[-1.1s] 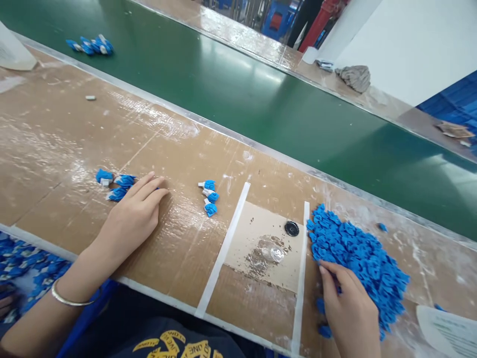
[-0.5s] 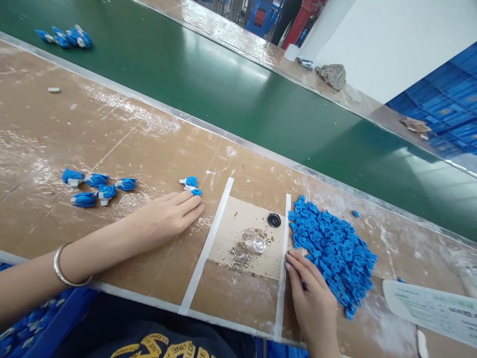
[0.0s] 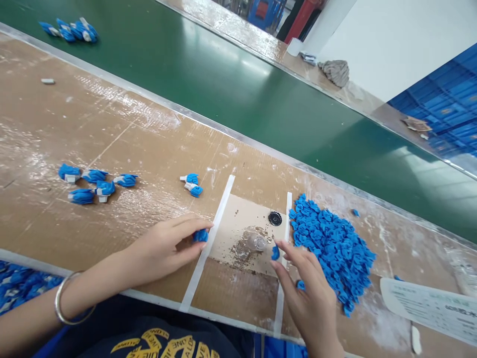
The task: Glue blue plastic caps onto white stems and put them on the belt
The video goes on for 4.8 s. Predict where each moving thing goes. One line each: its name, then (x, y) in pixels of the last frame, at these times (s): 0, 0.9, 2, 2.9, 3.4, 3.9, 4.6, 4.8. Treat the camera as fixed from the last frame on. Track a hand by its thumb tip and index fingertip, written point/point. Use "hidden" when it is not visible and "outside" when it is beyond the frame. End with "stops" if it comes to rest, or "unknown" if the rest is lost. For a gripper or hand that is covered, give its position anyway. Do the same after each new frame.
blue and white plastic stem piece: (200, 236) (219, 264) (222, 262) (153, 208) (122, 184) stops
blue and white plastic stem piece: (194, 189) (194, 189) (194, 189) (194, 189) (194, 199) (195, 208) (187, 207) (186, 209)
small blue plastic cap: (275, 253) (253, 256) (227, 260) hidden hidden hidden hidden hidden
small blue plastic cap: hidden hidden hidden (291, 250) (286, 259) (286, 255) (284, 252) (262, 242)
left hand: (200, 239)/(212, 229) (222, 271)/(228, 260) (233, 275)/(236, 250) (136, 187)/(140, 184) unknown
right hand: (277, 260)/(278, 241) (257, 264)/(259, 244) (229, 278)/(234, 261) (300, 254)/(293, 250) (299, 252)/(292, 253) (292, 259)/(284, 252) (283, 257)/(287, 244) (263, 253)/(267, 236)

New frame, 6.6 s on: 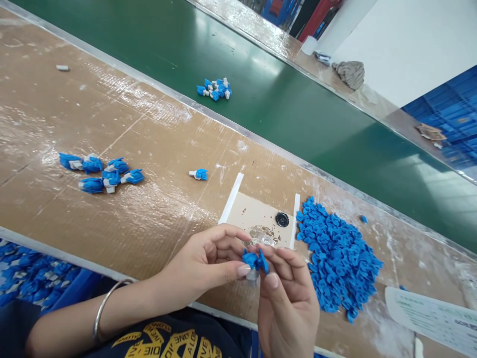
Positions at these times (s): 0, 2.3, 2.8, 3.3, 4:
bunch of blue and white stem pieces: (215, 89) (235, 137) (235, 158) (231, 161) (231, 161)
white glue bottle with blue nozzle: (436, 321) hidden hidden hidden (356, 262)
left hand: (251, 268)/(253, 243) (239, 150)/(242, 141) (227, 163)/(236, 143) (140, 174)/(145, 162) (144, 178)/(147, 173)

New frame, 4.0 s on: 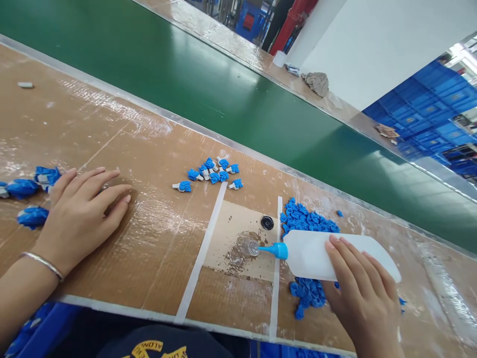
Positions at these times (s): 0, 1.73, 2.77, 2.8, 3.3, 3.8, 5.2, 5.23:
bunch of blue and white stem pieces: (215, 172) (224, 170) (212, 194) (209, 195) (202, 202) (192, 203) stops
white glue bottle with blue nozzle: (335, 258) (435, 282) (407, 312) stops
left hand: (125, 198)/(128, 192) (216, 193)/(222, 161) (215, 204)/(224, 203) (213, 207)/(222, 205) (209, 227)/(215, 217) (204, 230)/(213, 230) (227, 277)/(232, 263) (228, 277)/(232, 263)
right hand: (328, 261)/(327, 242) (381, 272)/(437, 270) (351, 321)/(372, 320) (338, 319)/(351, 315) unknown

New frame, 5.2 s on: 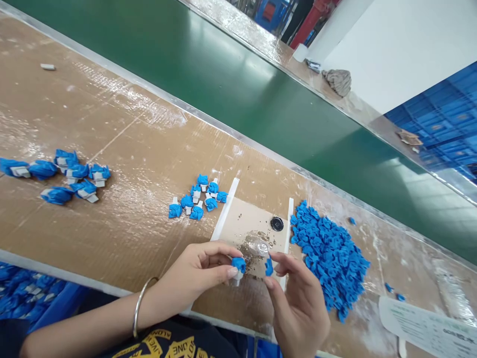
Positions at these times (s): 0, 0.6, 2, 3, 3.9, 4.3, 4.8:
blue and white plastic stem piece: (175, 209) (175, 209) (176, 213) (175, 230) (247, 276) (228, 262) (130, 184)
blue and white plastic stem piece: (238, 267) (244, 279) (121, 180) stops
small blue plastic cap: (269, 266) (249, 273) hidden hidden hidden hidden hidden
small blue plastic cap: hidden hidden (288, 284) (265, 251) (255, 274) hidden hidden
left hand: (238, 274)/(242, 260) (243, 277)/(248, 265) (168, 218)/(182, 212) (175, 236)/(184, 226) (252, 271)/(248, 265) (236, 268)/(230, 255) (137, 197)/(145, 190)
right hand: (268, 274)/(280, 257) (248, 286)/(265, 266) (289, 301)/(286, 286) (264, 259)/(269, 243) (255, 283)/(267, 265) (258, 277)/(265, 261) (311, 253)/(308, 246)

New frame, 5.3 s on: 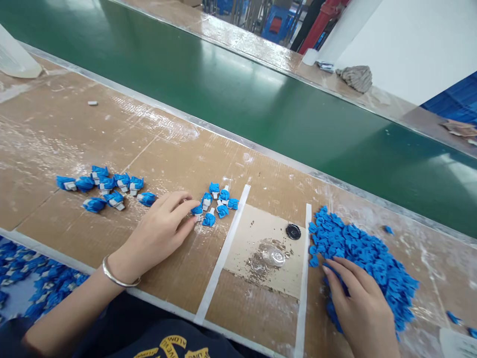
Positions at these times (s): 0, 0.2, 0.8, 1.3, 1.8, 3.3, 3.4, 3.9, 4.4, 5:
blue and white plastic stem piece: (196, 210) (196, 209) (194, 211) (207, 227) (232, 253) (210, 245) (197, 233) (154, 205) stops
blue and white plastic stem piece: (209, 219) (209, 219) (209, 219) (209, 219) (209, 219) (209, 219) (209, 219) (211, 219) (212, 237) (217, 245)
small blue plastic cap: hidden hidden (319, 266) (312, 273) (289, 267) hidden hidden hidden hidden hidden
left hand: (193, 215)/(201, 208) (193, 214)/(202, 210) (195, 217)/(198, 211) (206, 228)/(210, 217) (232, 257)/(234, 246) (216, 251)/(217, 245) (199, 240)/(202, 237) (199, 225)/(212, 220) (212, 239)/(216, 239) (218, 248)/(222, 239)
right hand: (328, 272)/(325, 262) (337, 278)/(334, 269) (319, 265)/(317, 258) (315, 298)/(306, 282) (292, 275)/(298, 256) (328, 272)/(325, 262) (332, 270)/(328, 261) (326, 297)/(307, 269) (320, 288)/(305, 272) (305, 286)/(305, 270)

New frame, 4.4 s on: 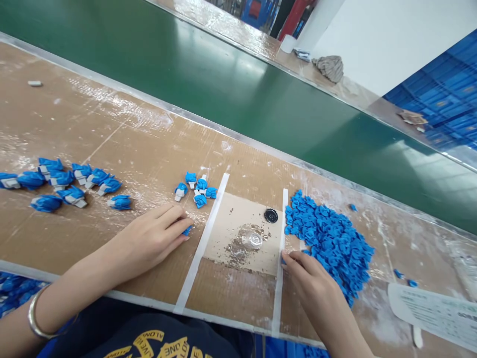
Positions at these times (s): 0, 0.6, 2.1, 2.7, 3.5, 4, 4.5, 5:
blue and white plastic stem piece: (186, 230) (190, 237) (218, 261) (132, 198) (127, 195) stops
blue and white plastic stem piece: (180, 191) (180, 191) (180, 191) (180, 191) (184, 206) (209, 245) (235, 265) (229, 256)
small blue plastic cap: (283, 260) (281, 262) (228, 262) hidden hidden hidden hidden hidden
small blue plastic cap: hidden hidden hidden (287, 272) (285, 271) (255, 243) (255, 267) (235, 256)
left hand: (187, 232)/(192, 231) (194, 241)/(198, 231) (240, 271)/(242, 258) (149, 207)/(159, 197) (188, 211)/(195, 202) (211, 242)/(213, 237) (242, 263)/(237, 251) (242, 265)/(236, 253)
right hand: (292, 266)/(280, 253) (280, 266)/(280, 252) (230, 284)/(230, 264) (285, 279)/(284, 266) (292, 286)/(280, 264) (257, 253)/(258, 234) (258, 277)/(269, 255) (233, 279)/(239, 261)

